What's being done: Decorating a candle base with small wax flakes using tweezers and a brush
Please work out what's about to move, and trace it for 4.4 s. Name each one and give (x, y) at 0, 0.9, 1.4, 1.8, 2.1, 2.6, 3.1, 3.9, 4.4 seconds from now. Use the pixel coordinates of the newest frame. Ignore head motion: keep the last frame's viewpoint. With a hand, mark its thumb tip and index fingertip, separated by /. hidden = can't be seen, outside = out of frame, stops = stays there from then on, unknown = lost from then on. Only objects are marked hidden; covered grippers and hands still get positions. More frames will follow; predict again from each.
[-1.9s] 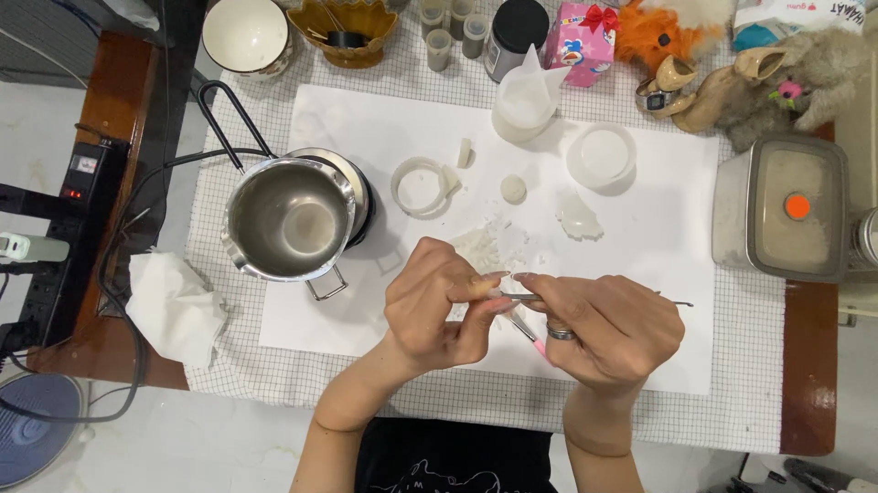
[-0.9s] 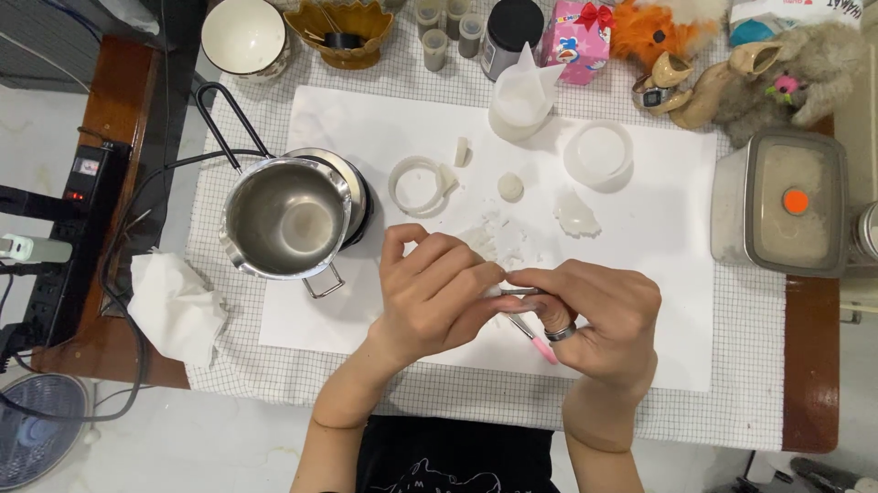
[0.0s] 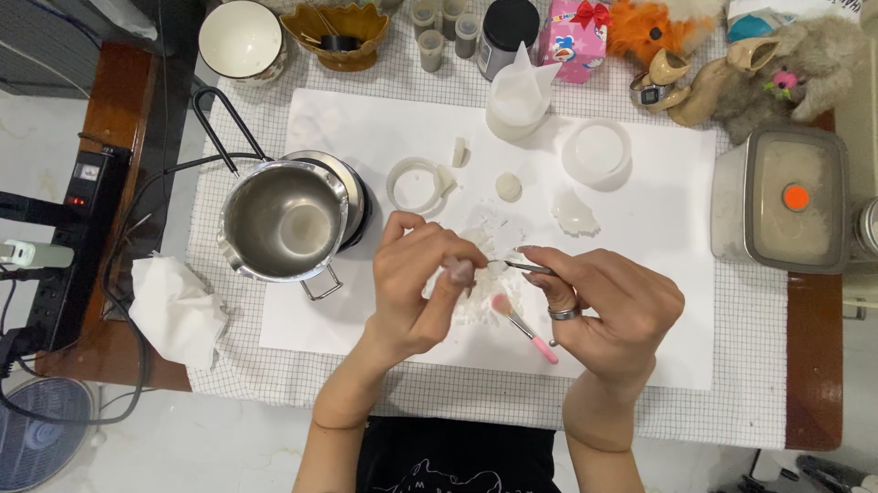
thin metal carving tool: (532, 268) (537, 273) (514, 308) (501, 317) (510, 325) (530, 330) (523, 339) (542, 285) (530, 311)
small white wax piece: hidden hidden hidden hidden hidden hidden hidden (510, 284) (500, 313)
left hand: (463, 265)/(484, 271) (494, 264)/(505, 286) (464, 277)/(484, 273) (493, 324)/(493, 296) (500, 338)/(501, 312) (522, 343)/(494, 343) (529, 371)/(528, 351) (518, 301)/(508, 279) (516, 322)/(516, 300)
right hand: (531, 263)/(530, 253) (538, 274)/(534, 256) (509, 308)/(494, 253) (503, 319)/(486, 266) (514, 326)/(494, 324) (557, 332)/(504, 336) (529, 328)/(498, 352) (550, 290)/(531, 274) (540, 307)/(517, 297)

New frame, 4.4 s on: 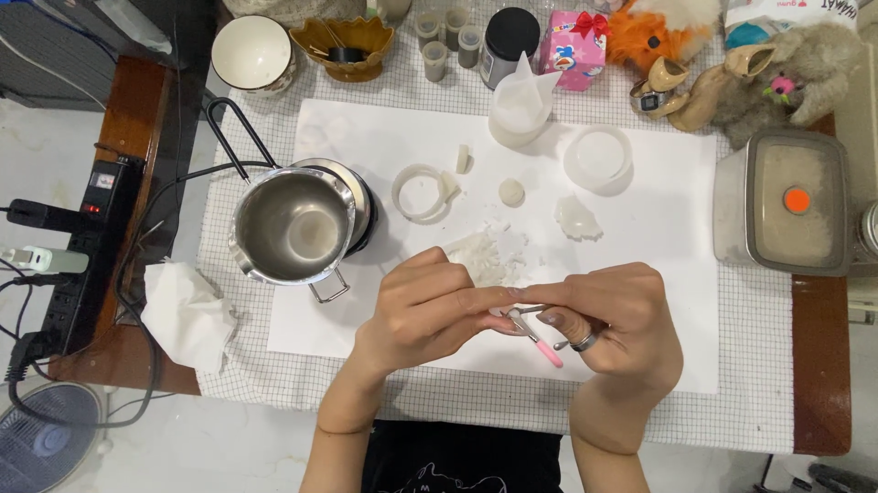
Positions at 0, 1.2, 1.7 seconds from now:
left hand: (519, 320)/(518, 298) (499, 315)/(511, 288) (508, 325)/(518, 292)
right hand: (542, 305)/(519, 296) (524, 312)/(506, 303) (522, 318)/(508, 315)

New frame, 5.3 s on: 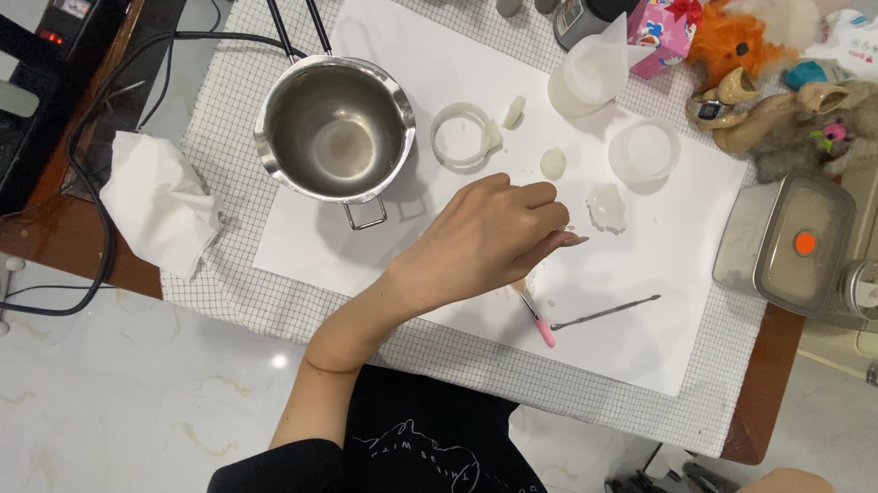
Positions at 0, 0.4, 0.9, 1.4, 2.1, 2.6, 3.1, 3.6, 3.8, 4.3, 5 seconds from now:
thin metal carving tool: hidden hidden hidden hidden (661, 340) (542, 252) (534, 261) (542, 264) (548, 272) (548, 300) hidden
left hand: (569, 237)/(550, 234) (568, 240)/(550, 235) (572, 234)/(548, 234) (572, 228)/(543, 231) (575, 270)/(610, 254) (548, 233)/(581, 221) (524, 243)/(552, 232) (531, 259)/(560, 242) (548, 279)/(585, 254) (554, 318)/(580, 282) (566, 290)/(577, 273)

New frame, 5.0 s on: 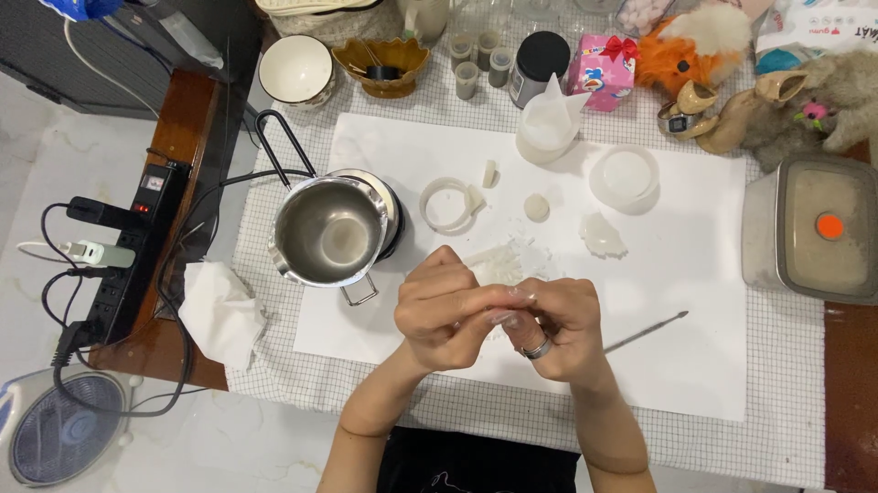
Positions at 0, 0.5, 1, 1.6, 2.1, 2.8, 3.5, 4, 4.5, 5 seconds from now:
thin metal carving tool: hidden hidden (502, 320) (497, 329) (511, 320) (532, 306) (526, 321) (521, 337) (548, 304) (544, 283)
left hand: (509, 311)/(518, 295) (509, 273)/(521, 257) (490, 323)/(510, 294) (510, 347)/(520, 319) (510, 272)/(521, 255) (526, 307)/(543, 280) (523, 324)/(536, 301) (526, 339)/(545, 315) (509, 287)/(531, 221) (517, 288)/(531, 263)
right hand: (507, 312)/(497, 306) (523, 279)/(523, 278) (516, 320)/(502, 334) (507, 323)/(508, 330) (520, 276)/(518, 283) (541, 298)/(537, 313) (536, 313)/(538, 331) (542, 325)/(528, 331) (556, 296)/(548, 304) (555, 276)/(545, 290)

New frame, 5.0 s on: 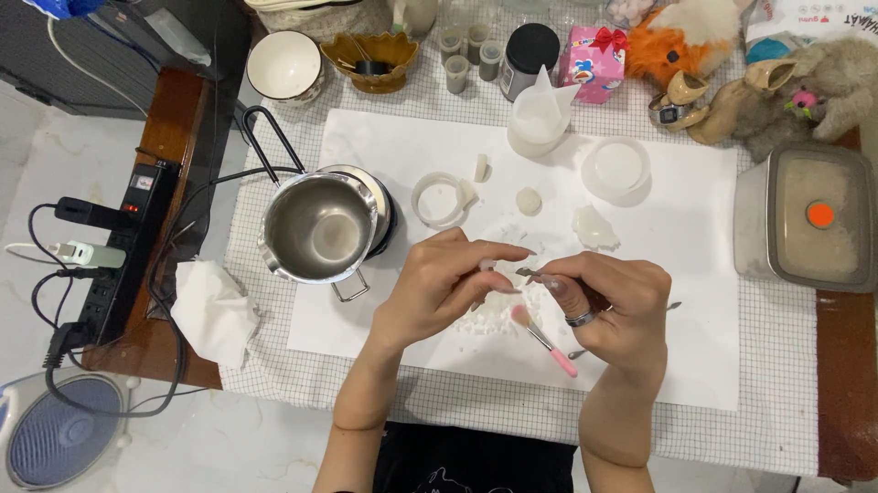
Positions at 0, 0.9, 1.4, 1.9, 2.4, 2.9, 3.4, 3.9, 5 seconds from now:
thin metal carving tool: (538, 274) (529, 278) (537, 287) (517, 307) hidden hidden hidden (506, 274) hidden
small white wax piece: (487, 264) hidden hidden (498, 302) (495, 306) (482, 304) (482, 296) (485, 271) hidden
left hand: (511, 279)/(524, 254) (514, 284)/(512, 270) (508, 282)/(518, 265) (511, 328)/(520, 292) (521, 325)/(524, 298) (501, 311)/(506, 296) (501, 303)/(503, 280) (496, 282)/(510, 251) (472, 276)/(494, 301)
right hand: (548, 266)/(539, 281) (548, 274)/(546, 293) (550, 283)/(547, 296) (522, 304)/(515, 301) (517, 299)/(516, 309) (506, 294)/(501, 303) (501, 288)/(498, 293) (523, 280)/(529, 250) (515, 283)/(499, 261)

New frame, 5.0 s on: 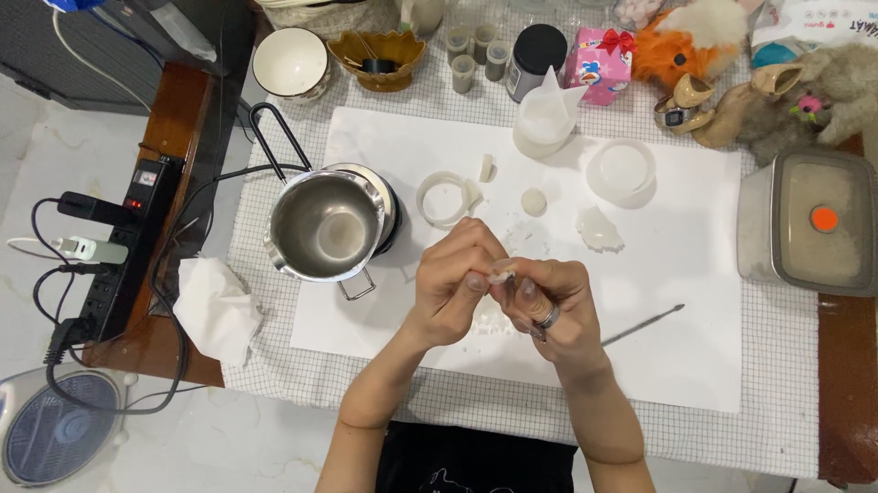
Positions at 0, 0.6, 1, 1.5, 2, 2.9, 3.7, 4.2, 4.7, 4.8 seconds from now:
thin metal carving tool: hidden (507, 273) (517, 262) (511, 268) (520, 284) (516, 303) (521, 298) (527, 290) hidden hidden
small white wax piece: hidden (488, 253) hidden hidden hidden (498, 305) (501, 288) (506, 287) (504, 274) (505, 271)
left hand: (479, 274)/(500, 299) (476, 243)/(498, 253) (488, 232)/(510, 229) (496, 269)/(515, 259) (513, 288)/(512, 267) (518, 303)/(511, 296) (512, 296)/(517, 277) (521, 290)/(515, 287) (520, 270)/(518, 272) (521, 267)/(520, 270)
right hand: (520, 282)/(505, 260) (523, 272)/(503, 250) (532, 266)/(531, 233) (530, 269)/(522, 244) (531, 282)/(520, 262) (518, 297)/(510, 309) (530, 289)/(523, 308) (532, 284)/(529, 298) (532, 277)/(529, 281) (533, 275)/(530, 279)

